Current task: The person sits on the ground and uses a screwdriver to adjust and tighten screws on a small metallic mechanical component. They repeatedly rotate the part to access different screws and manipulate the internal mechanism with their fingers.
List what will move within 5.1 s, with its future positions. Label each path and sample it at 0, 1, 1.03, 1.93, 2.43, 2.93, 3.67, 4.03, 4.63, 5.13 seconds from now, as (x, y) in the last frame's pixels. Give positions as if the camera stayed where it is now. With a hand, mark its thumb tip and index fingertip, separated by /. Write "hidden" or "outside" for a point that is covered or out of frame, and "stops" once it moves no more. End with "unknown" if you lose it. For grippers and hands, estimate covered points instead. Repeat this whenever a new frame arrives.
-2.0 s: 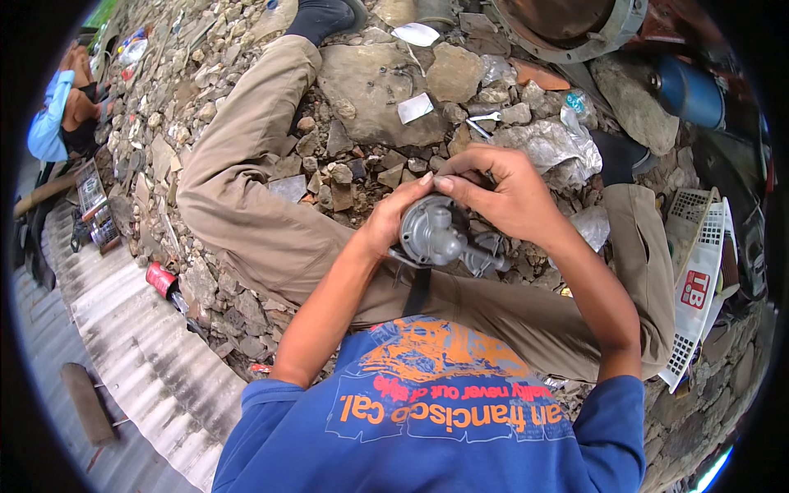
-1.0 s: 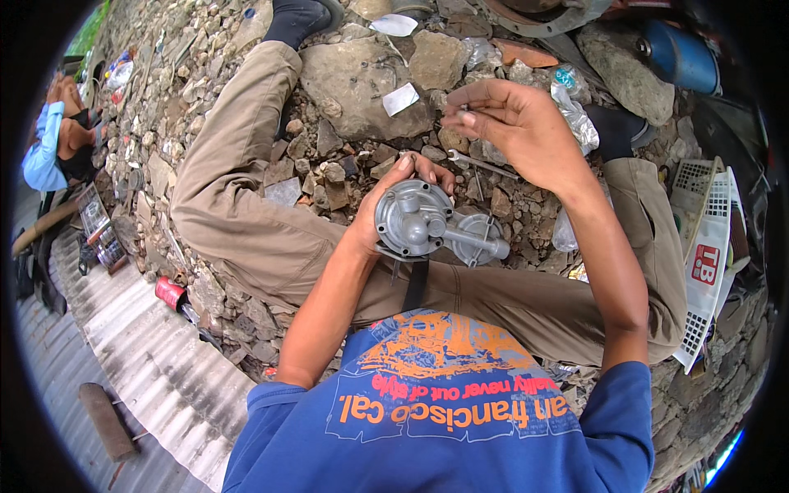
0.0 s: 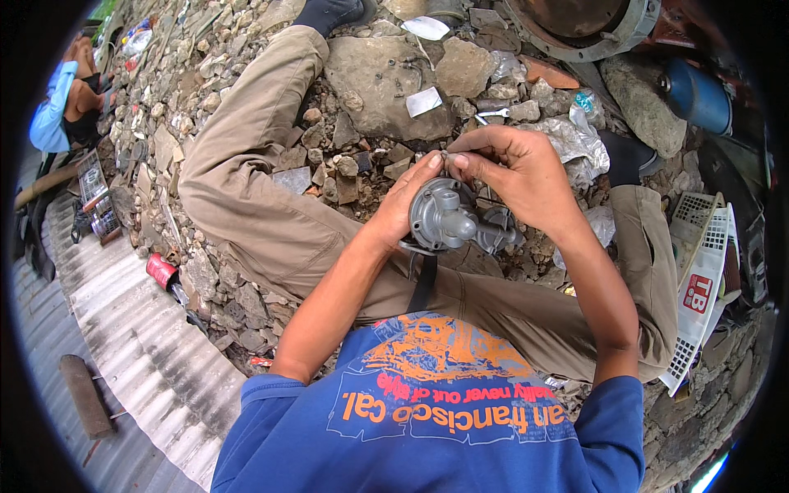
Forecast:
gray metal fuel pump: (451, 218) (454, 224) (454, 226) (453, 213) (453, 213) (455, 215) (453, 215) (456, 211) (437, 202) (439, 201)
left hand: (432, 154)/(455, 168) (446, 164)/(468, 163) (447, 165)/(469, 164) (428, 149)/(457, 153) (435, 155)/(456, 152) (446, 161)/(451, 153) (445, 158)/(461, 160) (440, 153)/(460, 160) (413, 143)/(440, 149) (413, 142)/(437, 149)
right hand: (459, 160)/(454, 150) (456, 166)/(458, 154) (456, 167)/(456, 155) (452, 155)/(445, 144) (454, 157)/(450, 146) (457, 163)/(457, 155) (452, 162)/(457, 154) (464, 150)/(457, 142) (455, 176)/(450, 163) (459, 176)/(456, 162)

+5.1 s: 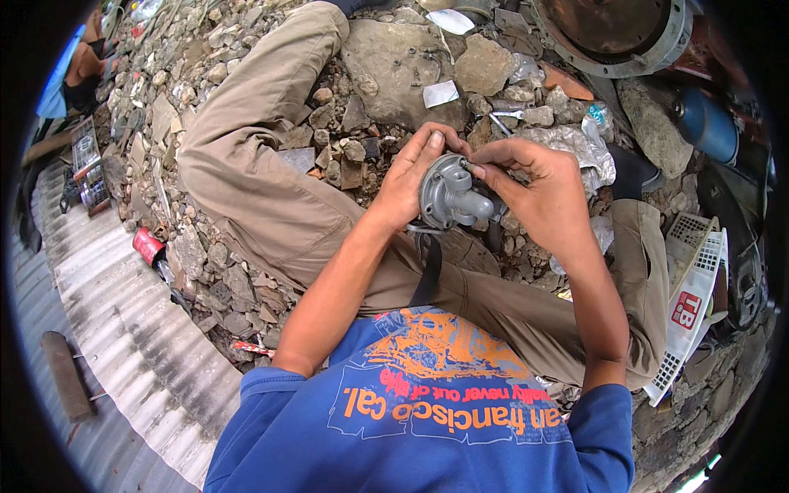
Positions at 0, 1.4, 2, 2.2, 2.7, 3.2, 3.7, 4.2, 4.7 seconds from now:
gray metal fuel pump: (455, 195) (453, 196) (459, 182) (455, 170) (456, 145) outside (497, 15) (516, 21) (515, 18)
screwdriver with gray and red handle: hidden hidden (494, 217) (489, 212) (519, 195) hidden (714, 52) (695, 42) (687, 40)
small metal screw: (465, 164) (452, 154) hidden hidden hidden hidden hidden hidden hidden
left hand: (435, 132)/(457, 142) (437, 151)/(461, 144) (416, 135)/(453, 132) (409, 126)/(443, 122) (428, 136)/(437, 97) outside (511, 54)/outside (537, 54)/outside (536, 40)/outside
right hand: (481, 172)/(479, 157) (465, 156)/(468, 143) (486, 234)/(509, 229) (489, 231)/(507, 224) (532, 218)/(543, 202) unknown

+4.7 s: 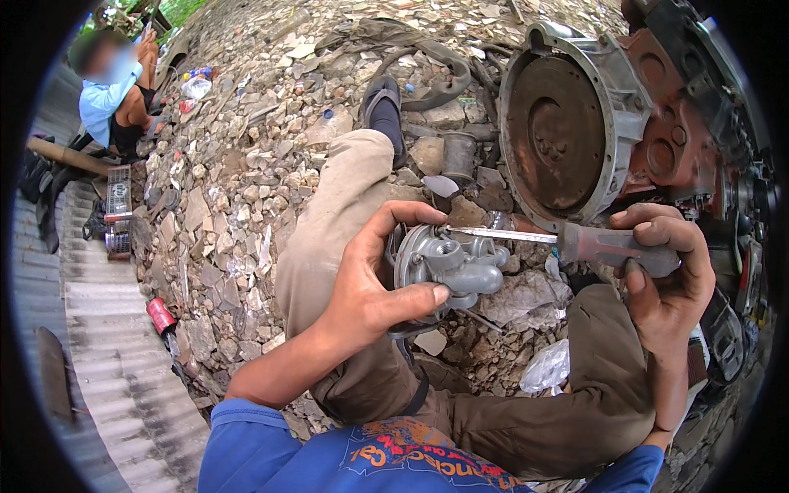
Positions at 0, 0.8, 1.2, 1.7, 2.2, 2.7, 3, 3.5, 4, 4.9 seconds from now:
screwdriver with gray and red handle: (571, 243) (553, 254) (560, 256) (558, 256) (557, 257) (553, 258) (548, 257) (548, 254) (545, 252) (552, 258)
left hand: (447, 291)/(437, 213) (440, 290)/(430, 219) (442, 292)/(437, 225) (441, 291)/(438, 226) (440, 296)/(437, 228) (433, 297)/(432, 231) (429, 295)/(426, 229) (432, 296)/(429, 232) (431, 295)/(426, 230) (431, 301)/(425, 221)
right hand: (621, 269)/(642, 232) (587, 296)/(611, 239) (595, 289)/(619, 239) (595, 290)/(619, 240) (602, 301)/(641, 223) (599, 303)/(628, 235) (597, 302)/(621, 232) (594, 296)/(615, 234) (583, 297)/(610, 234) (591, 291)/(614, 238)

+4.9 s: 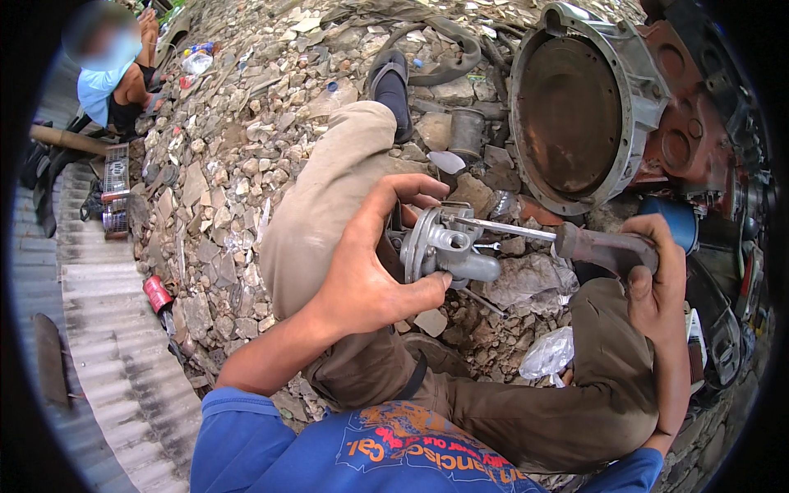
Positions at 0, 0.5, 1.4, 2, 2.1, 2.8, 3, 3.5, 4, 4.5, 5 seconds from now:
screwdriver with gray and red handle: (566, 240) (567, 241) (559, 243) (553, 244) (553, 232) (555, 238) (550, 247) (555, 243) (564, 233) (547, 246) (579, 243)
left hand: (438, 280)/(435, 193) (440, 284)/(435, 198) (437, 277)/(438, 208) (436, 272)/(426, 198) (435, 273)/(425, 199) (436, 274)/(436, 206) (435, 273)/(436, 203) (436, 273)/(438, 208) (430, 275)/(434, 210) (435, 275)/(435, 209) (442, 280)/(447, 205)
right hand: (605, 278)/(629, 225) (606, 275)/(623, 227) (610, 282)/(624, 227) (612, 281)/(617, 233) (617, 274)/(623, 232) (612, 271)/(614, 228) (591, 275)/(600, 242) (614, 289)/(617, 226) (633, 249)/(611, 217) (612, 255)/(608, 237) (650, 264)/(649, 226)

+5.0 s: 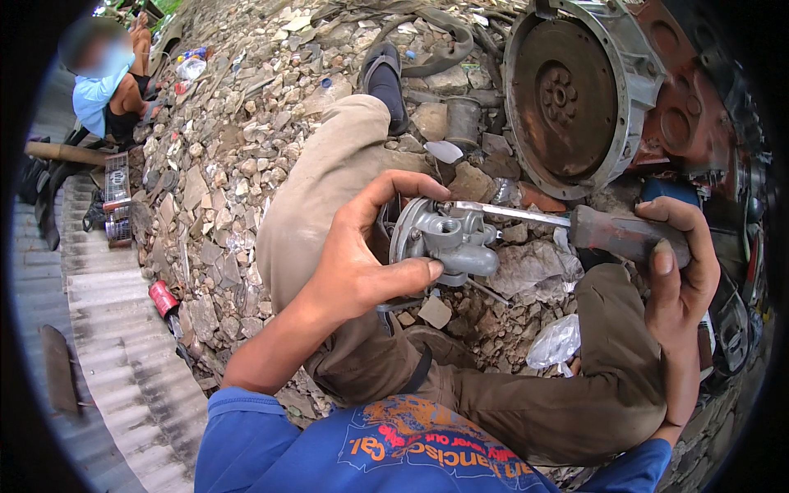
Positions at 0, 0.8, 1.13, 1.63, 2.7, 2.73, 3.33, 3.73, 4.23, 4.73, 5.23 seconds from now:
gray metal fuel pump: (441, 243) (443, 243) (441, 241) (440, 234) (438, 236) (441, 235) (484, 253) (489, 274) (493, 286) stops
screwdriver with gray and red handle: (579, 226) (573, 227) (566, 229) (556, 224) (570, 215) (575, 219) (619, 203) (584, 150) (570, 231) (570, 235) (561, 247)
left hand: (437, 267)/(440, 191) (436, 267)/(438, 190) (434, 265)/(434, 191) (431, 264)/(430, 192) (438, 265)/(394, 141) (441, 266)/(400, 147) (451, 254)/(476, 204) (454, 256)/(487, 238) (463, 267)/(491, 249) stops
right hand: (655, 245)/(653, 206) (640, 254)/(646, 207) (620, 272)/(636, 213) (608, 263)/(626, 209) (661, 237)/(639, 206) (667, 240)/(644, 202) (683, 220)/(673, 186) (656, 202)/(660, 143) (652, 250)/(652, 168) (647, 290)/(652, 190) (617, 297)/(631, 244)

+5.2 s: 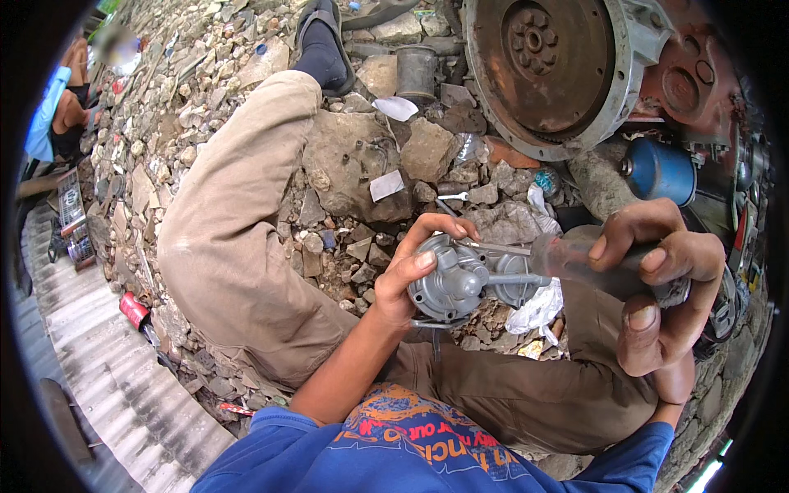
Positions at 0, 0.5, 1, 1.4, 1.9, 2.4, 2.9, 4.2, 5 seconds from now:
gray metal fuel pump: (460, 279) (457, 274) (452, 267) (456, 270) (453, 269) (452, 269) (453, 268) (438, 249) (438, 245)
screwdriver with gray and red handle: (550, 256) (543, 262) (527, 259) (535, 262) (533, 261) (532, 256) (531, 257) (537, 250) (527, 234)
left hand: (424, 259)/(458, 232) (425, 255)/(456, 228) (427, 255)/(453, 223) (430, 256)/(453, 225) (426, 252)/(451, 224) (425, 252)/(452, 224) (427, 250)/(453, 224) (440, 271)/(435, 224) (440, 255)/(433, 218)
right hand: (623, 334)/(648, 261) (585, 356)/(619, 299) (562, 343)/(576, 293) (573, 346)/(590, 292) (575, 343)/(585, 294) (576, 343)/(590, 292) (571, 340)/(580, 281) (569, 285)/(594, 232) (587, 261)/(596, 215)

